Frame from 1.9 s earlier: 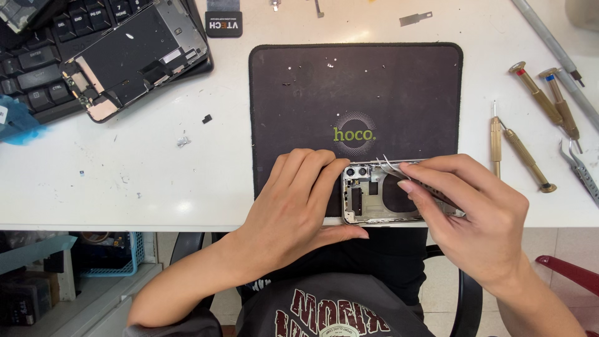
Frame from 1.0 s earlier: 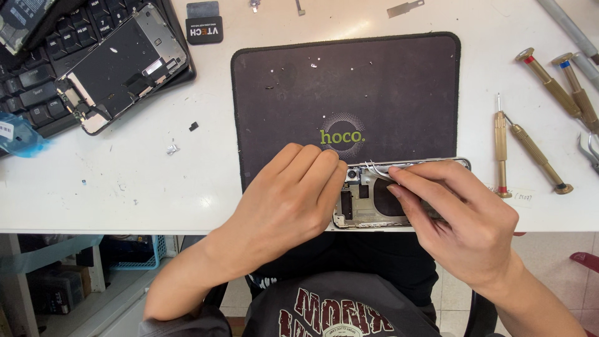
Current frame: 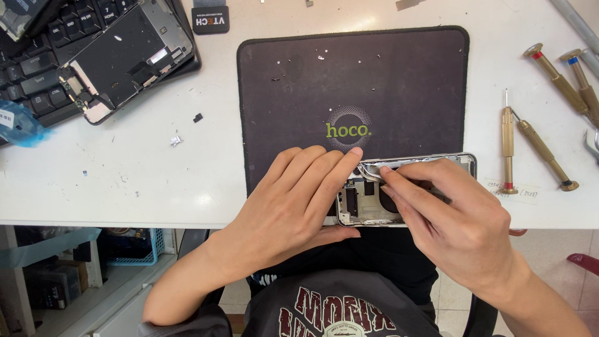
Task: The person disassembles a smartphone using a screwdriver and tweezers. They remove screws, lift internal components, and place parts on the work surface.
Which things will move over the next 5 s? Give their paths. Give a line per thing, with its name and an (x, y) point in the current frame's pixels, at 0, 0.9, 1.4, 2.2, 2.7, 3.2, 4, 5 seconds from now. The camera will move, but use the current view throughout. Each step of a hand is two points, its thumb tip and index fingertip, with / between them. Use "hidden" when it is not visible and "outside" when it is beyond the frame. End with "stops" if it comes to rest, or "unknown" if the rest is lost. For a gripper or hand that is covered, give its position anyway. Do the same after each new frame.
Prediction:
curved metal tweezers: (398, 184) (397, 181) (411, 193) (405, 189) (402, 189) (403, 186) (406, 178) (383, 194)
left hand: (354, 239)/(354, 149) (364, 248)/(349, 155) (356, 240)/(351, 157) (357, 240)/(354, 158) (357, 241)/(354, 159) (360, 245)/(352, 156) (360, 250)/(354, 156) (350, 242)/(346, 154)
right hand: (391, 192)/(385, 166) (394, 190)/(389, 168) (400, 197)/(394, 173) (392, 197)/(387, 171) (388, 192)/(387, 167) (387, 191)/(386, 167) (402, 185)/(398, 162) (367, 191)/(356, 175)

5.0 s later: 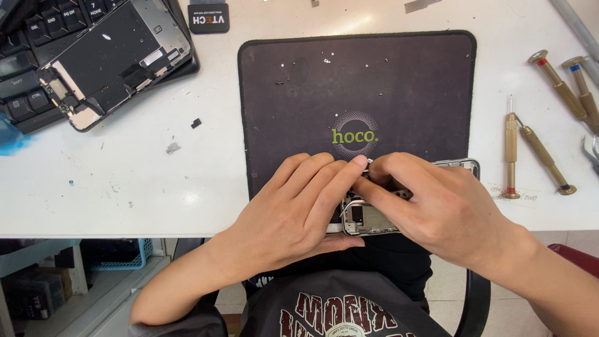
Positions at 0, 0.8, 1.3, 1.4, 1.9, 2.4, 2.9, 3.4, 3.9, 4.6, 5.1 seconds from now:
silver smartphone housing: (410, 198) (413, 195) (418, 195) (418, 195) (417, 194) (419, 194) (423, 196) (426, 192) stops
curved metal tweezers: (391, 197) (492, 154) (439, 191) (443, 191) (490, 186) (583, 167) (590, 143) stops
brass screwdriver with black band: (545, 157) (545, 157) (545, 157) (545, 157) (545, 157) (545, 157) (567, 149) (435, 215) (397, 221) stops
left hand: (358, 246)/(356, 157) (363, 244)/(361, 158) (369, 247)/(364, 161) (369, 249)/(364, 163) (371, 254)/(358, 165) (371, 242)/(365, 166) (372, 247)/(366, 167) (374, 249)/(363, 166) (375, 253)/(361, 163) unknown
right hand: (374, 193)/(363, 177) (462, 158)/(466, 123) (432, 198)/(423, 172) (434, 197)/(428, 170) (484, 188)/(495, 170) (568, 157)/(585, 144) (562, 160)/(585, 152) (440, 237)/(463, 230) (402, 237)/(413, 237) (398, 229)/(405, 226) (398, 228)/(405, 228)

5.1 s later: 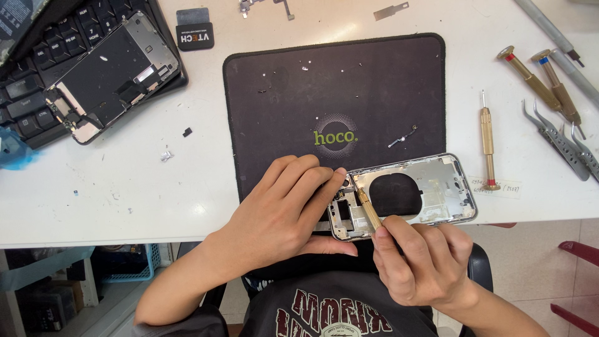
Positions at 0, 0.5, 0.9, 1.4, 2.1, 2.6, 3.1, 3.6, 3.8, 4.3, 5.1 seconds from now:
brass screwdriver with black band: (375, 223) (373, 225) (369, 223) (369, 228) (363, 232) (363, 235) (395, 242) (477, 181) (464, 177) (503, 156) (517, 156)
left hand: (353, 260)/(337, 173) (353, 259)/(338, 173) (351, 255)/(339, 172) (346, 255)/(338, 175) (343, 253)/(335, 178) (340, 253)/(333, 176) (342, 259)/(335, 180) (355, 214)/(350, 160) (381, 194)/(376, 152) (363, 158)/(340, 165) (293, 111)/(284, 99)
right hand: (379, 232)/(384, 232) (368, 239)/(371, 232) (358, 239)/(360, 226) (358, 233)/(357, 226) (344, 236)/(340, 229) (348, 241)/(338, 232) (387, 250)/(390, 246) (492, 185)/(490, 155) (483, 180)/(474, 144) (512, 163)/(510, 128) (531, 165)/(540, 151)

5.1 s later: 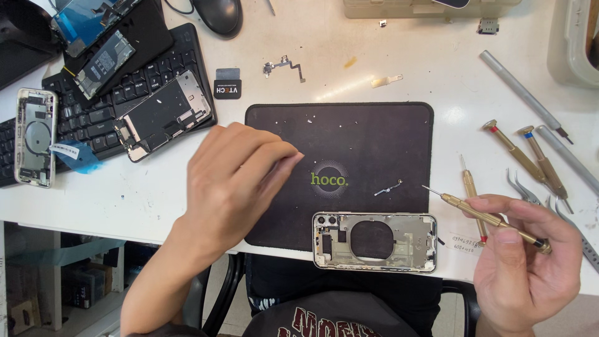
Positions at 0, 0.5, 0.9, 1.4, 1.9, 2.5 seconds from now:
left hand: (295, 161)/(288, 153) (318, 139)/(302, 146) (339, 159)/(346, 145) (348, 155)/(362, 146) (322, 141)/(327, 125) (316, 237)/(318, 218)

